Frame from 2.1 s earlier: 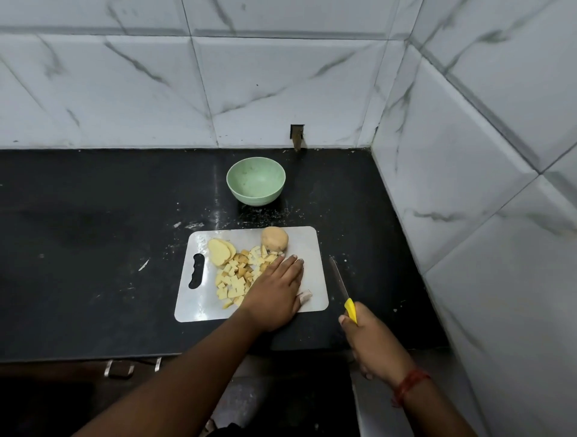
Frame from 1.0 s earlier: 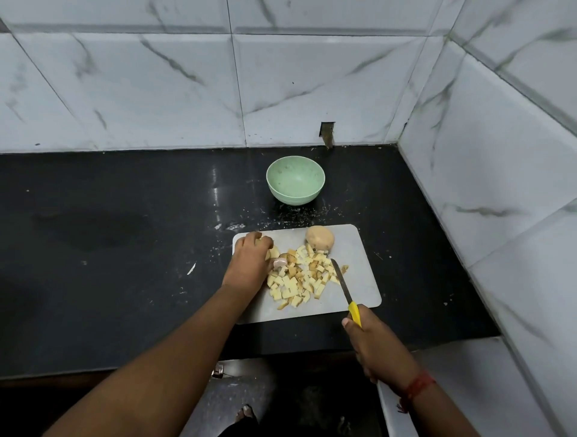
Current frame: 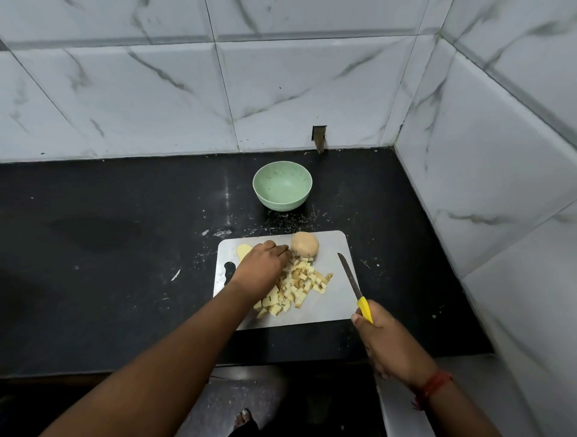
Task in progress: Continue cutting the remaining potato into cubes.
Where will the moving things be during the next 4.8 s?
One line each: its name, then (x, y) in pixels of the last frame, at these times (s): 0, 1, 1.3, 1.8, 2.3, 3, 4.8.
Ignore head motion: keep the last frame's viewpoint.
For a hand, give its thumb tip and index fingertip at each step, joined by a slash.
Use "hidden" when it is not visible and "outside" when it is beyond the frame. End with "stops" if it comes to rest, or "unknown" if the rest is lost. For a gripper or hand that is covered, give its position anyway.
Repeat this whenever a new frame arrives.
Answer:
yellow-handled knife: (356, 289) (391, 263) (388, 266) (377, 268) (357, 273) (353, 277) (344, 275)
left hand: (276, 265)/(289, 250) (341, 303)/(355, 286) (338, 300)/(333, 289) (325, 290)/(325, 279) (335, 304)/(334, 281) (331, 311)/(338, 285) (333, 308)/(334, 286)
right hand: (353, 313)/(356, 324) (376, 284)/(379, 295) (374, 287)/(376, 300) (364, 290)/(366, 303) (358, 290)/(356, 294) (363, 301)/(362, 299) (347, 300)/(353, 287)

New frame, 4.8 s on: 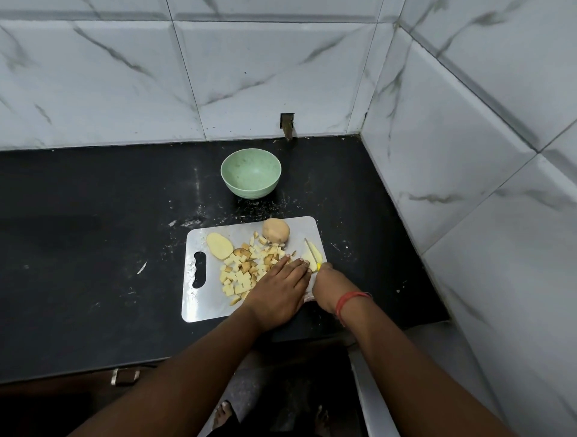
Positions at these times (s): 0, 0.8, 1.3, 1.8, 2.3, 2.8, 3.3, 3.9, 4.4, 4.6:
yellow-handled knife: (315, 258) (333, 293) (316, 265) (331, 299) (316, 270) (319, 279) (333, 293) (318, 237) (308, 238) (305, 239)
right hand: (318, 282)/(324, 268) (344, 325)/(343, 320) (323, 288)/(324, 282) (341, 329)/(341, 323) (329, 297)/(331, 285) (328, 304)/(330, 298) (339, 317)/(342, 318) (315, 263)/(326, 252) (315, 264)/(315, 241) (317, 264)/(309, 244)

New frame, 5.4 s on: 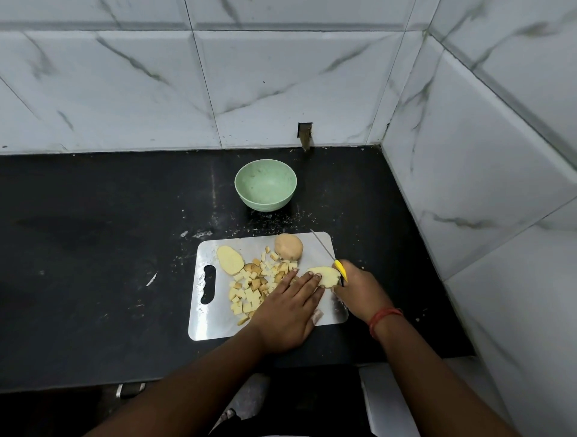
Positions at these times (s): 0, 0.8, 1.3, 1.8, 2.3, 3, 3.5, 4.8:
yellow-handled knife: (331, 256) (333, 253) (343, 255) (336, 280) (347, 316) (337, 304) (328, 282) (337, 311)
right hand: (335, 286)/(332, 267) (333, 283)/(338, 268) (339, 271)/(346, 266) (345, 309)/(348, 301) (353, 348)/(354, 343) (345, 335)/(346, 328) (335, 311)/(338, 301) (346, 343)/(346, 338)

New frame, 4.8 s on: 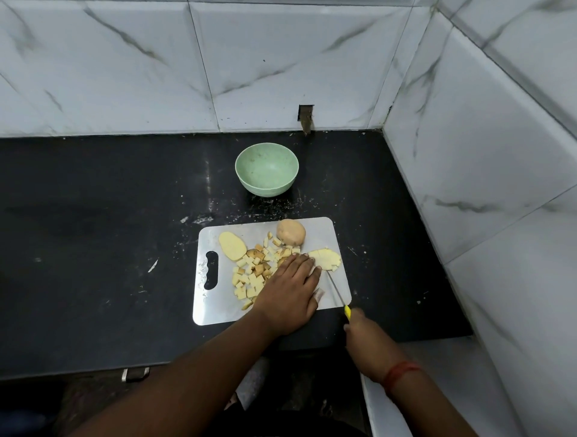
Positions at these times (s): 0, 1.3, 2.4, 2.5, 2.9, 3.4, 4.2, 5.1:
yellow-handled knife: (340, 296) (334, 295) (367, 277) (367, 280) (356, 272) (327, 270) (312, 281) (327, 278)
left hand: (318, 289)/(315, 267) (316, 287)/(310, 266) (341, 283)/(336, 251) (332, 285)/(323, 255) (313, 280)/(307, 259) (242, 252)/(231, 231) (251, 248)/(243, 232) (249, 227)/(245, 221)
right hand: (349, 326)/(349, 321) (346, 326)/(346, 317) (367, 299)/(369, 306) (367, 301)/(369, 307) (356, 294)/(360, 301) (330, 291)/(330, 298) (311, 304)/(316, 314) (325, 299)/(328, 307)

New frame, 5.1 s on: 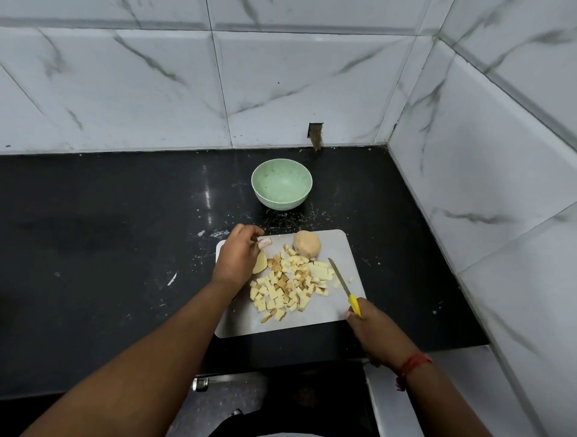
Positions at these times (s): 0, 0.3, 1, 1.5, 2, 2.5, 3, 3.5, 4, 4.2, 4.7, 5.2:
yellow-handled knife: (346, 288) (353, 284) (354, 273) (360, 260) (349, 243) (334, 239) (377, 235) (337, 245) (344, 239) (355, 241) (360, 268) (353, 271)
oval potato slice: (259, 261) (261, 257) (260, 264) (260, 259) (266, 260) (289, 257) (356, 267) (349, 280) (345, 273) stops
left hand: (267, 240)/(263, 234) (260, 233)/(256, 229) (249, 240)/(250, 240) (248, 234)/(250, 237) (251, 237)/(252, 241) (272, 234)/(276, 239) (349, 264)/(344, 257) (331, 304)/(329, 275) (338, 310)/(336, 282) stops
right hand: (346, 309)/(348, 317) (354, 304)/(357, 312) (357, 296)/(357, 305) (358, 284)/(354, 289) (348, 264)/(343, 265) (333, 259)/(326, 260) (365, 257)/(360, 255) (350, 262)/(342, 262) (352, 260)/(344, 253) (358, 261)/(353, 258) (366, 286)/(367, 285) (355, 302)/(359, 293)

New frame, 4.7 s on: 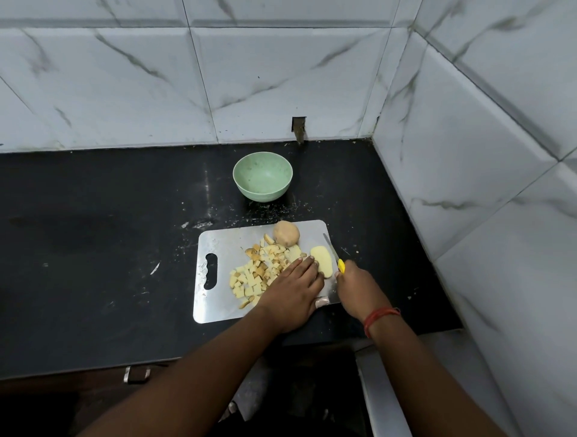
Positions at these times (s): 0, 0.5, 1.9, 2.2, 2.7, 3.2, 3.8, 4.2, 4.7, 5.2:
yellow-handled knife: (336, 256) (330, 259) (326, 263) (334, 282) (344, 292) (324, 263) (338, 302) (340, 283) (323, 263) (321, 266)
right hand: (341, 272)/(343, 273) (330, 288)/(337, 280) (330, 288)/(332, 282) (343, 311)/(343, 305) (352, 317)/(353, 316) (325, 291)/(328, 286) (349, 332)/(349, 325) (346, 308)/(348, 308) (335, 291)/(336, 277) (333, 294)/(336, 280)

